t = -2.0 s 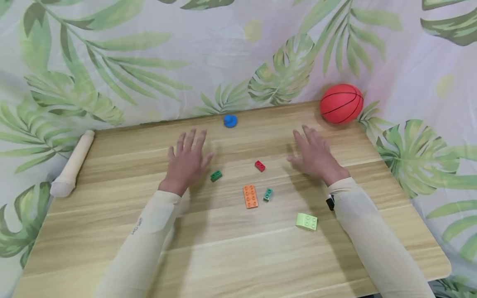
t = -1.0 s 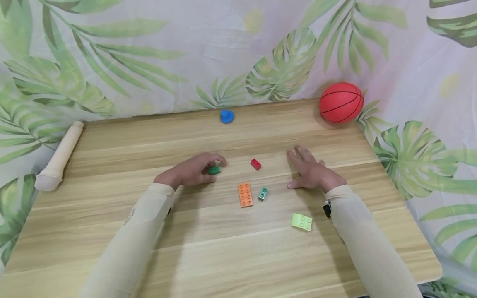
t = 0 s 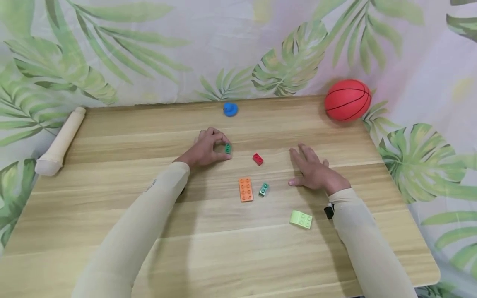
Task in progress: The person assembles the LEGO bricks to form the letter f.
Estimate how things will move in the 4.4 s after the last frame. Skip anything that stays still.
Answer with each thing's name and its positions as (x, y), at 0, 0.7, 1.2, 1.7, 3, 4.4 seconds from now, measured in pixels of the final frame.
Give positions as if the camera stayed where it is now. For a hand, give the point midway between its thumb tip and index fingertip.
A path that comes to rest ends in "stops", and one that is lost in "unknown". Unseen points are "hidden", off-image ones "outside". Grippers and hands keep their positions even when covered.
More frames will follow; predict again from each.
small red LEGO brick: (258, 159) (258, 159) (258, 159) (258, 160) (231, 151) (230, 147)

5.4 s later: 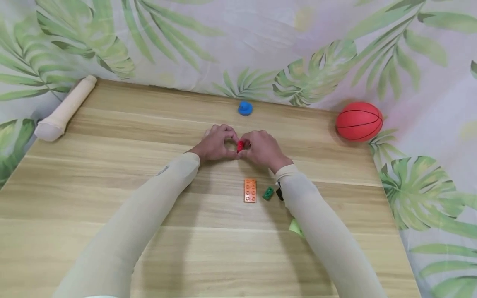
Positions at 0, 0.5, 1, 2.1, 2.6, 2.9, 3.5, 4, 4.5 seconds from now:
flat orange LEGO plate: (250, 190) (250, 190) (250, 190) (255, 175) (255, 158) (247, 143) stops
right hand: (230, 151) (230, 151) (235, 158) (247, 176) (246, 159) (238, 145) stops

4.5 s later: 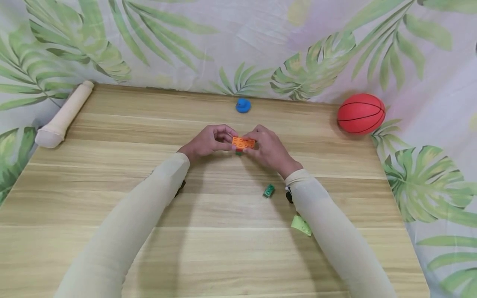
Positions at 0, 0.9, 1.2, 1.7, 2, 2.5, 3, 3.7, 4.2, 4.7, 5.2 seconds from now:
small green LEGO brick: (269, 191) (269, 191) (269, 191) (268, 188) (267, 184) (261, 152) (239, 139) stops
right hand: (234, 145) (246, 150) (259, 176) (257, 189) (255, 186) (250, 153) (229, 139) (230, 142) (230, 142) (231, 142) (268, 189)

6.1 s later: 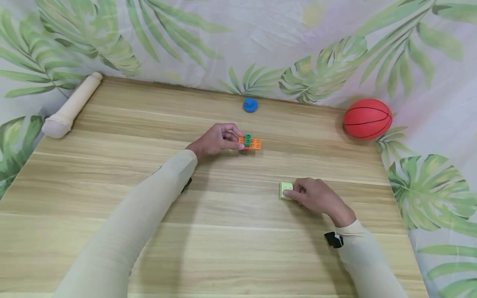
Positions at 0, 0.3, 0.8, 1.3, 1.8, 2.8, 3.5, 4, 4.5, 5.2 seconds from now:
small green LEGO brick: hidden (244, 152) (245, 152) (245, 152) hidden hidden hidden hidden (245, 153) (250, 163)
lime curved LEGO brick: (285, 190) (285, 190) (282, 193) (273, 173) (257, 139) (252, 137) (252, 139) (254, 139) (255, 132) (254, 142)
right hand: (281, 197) (280, 186) (274, 195) (263, 173) (248, 140) (242, 137) (243, 140) (246, 141) (248, 142) (250, 152)

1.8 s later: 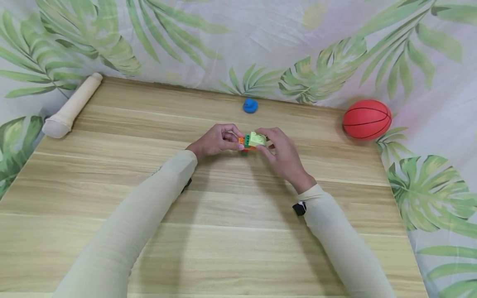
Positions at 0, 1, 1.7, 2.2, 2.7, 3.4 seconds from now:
small green LEGO brick: hidden hidden hidden hidden (245, 154) (250, 164)
right hand: (248, 140) (242, 138) (242, 140) (246, 142) (248, 143) (250, 152)

